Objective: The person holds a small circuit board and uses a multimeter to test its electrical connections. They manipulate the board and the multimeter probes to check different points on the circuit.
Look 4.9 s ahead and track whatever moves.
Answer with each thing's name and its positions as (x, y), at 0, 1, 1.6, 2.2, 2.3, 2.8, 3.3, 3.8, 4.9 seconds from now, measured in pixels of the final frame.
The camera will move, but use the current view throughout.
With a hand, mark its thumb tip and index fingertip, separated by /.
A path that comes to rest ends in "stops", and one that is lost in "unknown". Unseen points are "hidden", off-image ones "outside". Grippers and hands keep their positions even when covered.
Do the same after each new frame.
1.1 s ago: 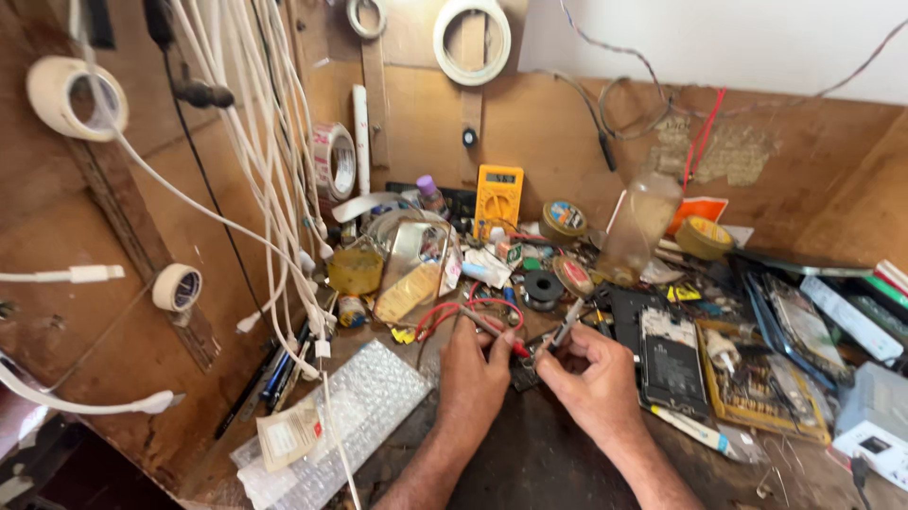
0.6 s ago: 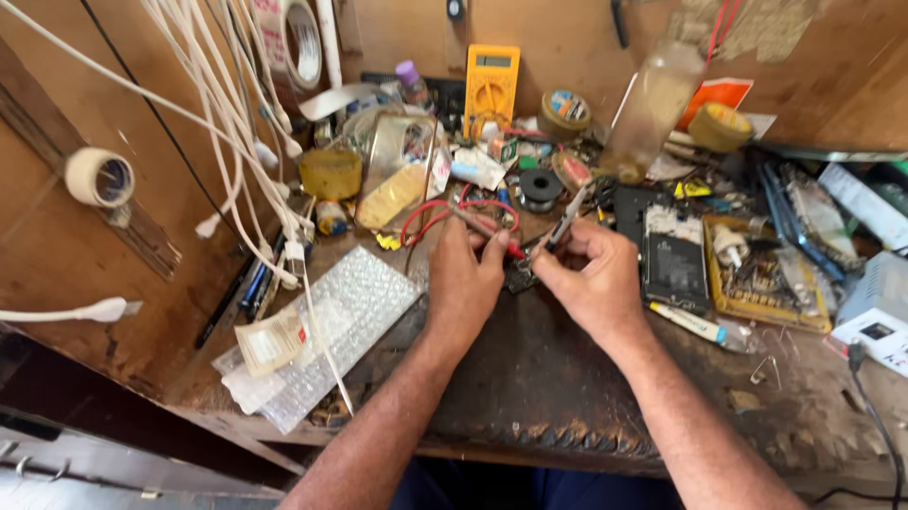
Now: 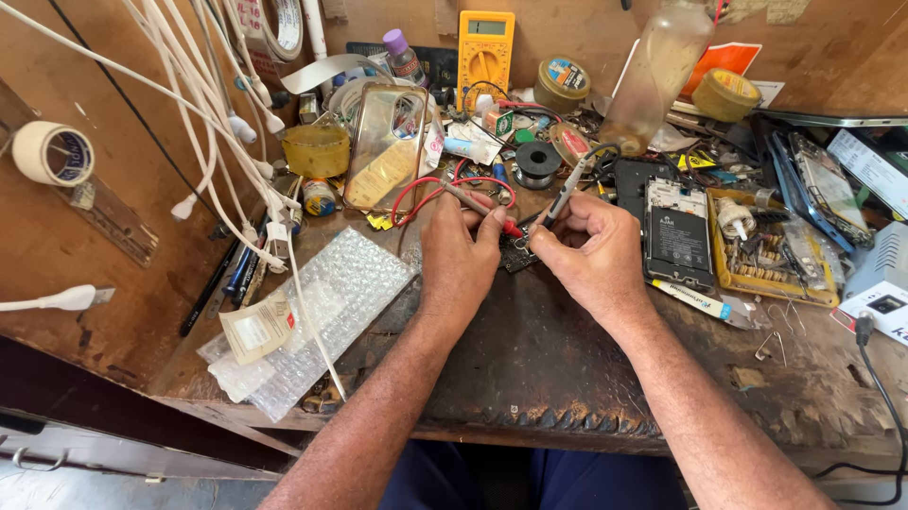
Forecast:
small circuit board: (516, 255) (516, 255) (516, 255) (517, 246) (518, 245) (545, 215) (557, 202) (771, 177) (798, 197)
red multimeter probe: (484, 210) (485, 208) (472, 170) (436, 171) (441, 172) (461, 194) (461, 199) stops
grey and black multimeter probe: (563, 194) (565, 194) hidden hidden hidden hidden (428, 188) stops
opened phone body with battery: (678, 234) (678, 234) (678, 234) (678, 234) (678, 234) (678, 234) (678, 234) (676, 216) (634, 184)
left hand: (500, 211)/(484, 208) (498, 210)/(485, 206) (505, 189)/(489, 184) (433, 173)/(430, 180) (432, 172)/(443, 200) (434, 165)/(445, 178) (533, 201)/(533, 193) (676, 232)/(634, 193) (627, 182)/(606, 174)
right hand: (537, 231)/(539, 229) (536, 231)/(538, 228) (518, 217)/(516, 199) (503, 254)/(514, 219) (504, 258)/(514, 212) (535, 218)/(548, 202) (548, 202)/(554, 188) (780, 179)/(791, 185) (819, 189)/(822, 194)

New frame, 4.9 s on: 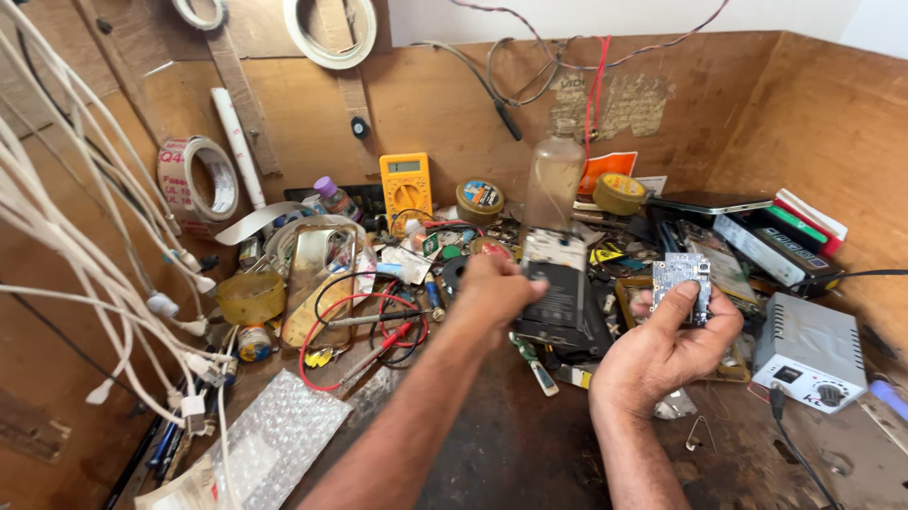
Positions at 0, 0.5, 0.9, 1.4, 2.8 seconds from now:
small circuit board: (681, 288) (506, 305) (507, 306) (528, 297) (471, 321)
opened phone body with battery: (552, 285) (408, 367) (421, 404) (440, 385) (442, 401)
left hand: (544, 286)/(526, 279) (382, 353)/(387, 342) (394, 378)/(388, 370) (453, 400)/(417, 355) (452, 312)/(459, 301)
right hand: (690, 283)/(695, 286) (511, 297)/(501, 298) (511, 297)/(508, 294) (525, 296)/(531, 291) (487, 316)/(479, 293)

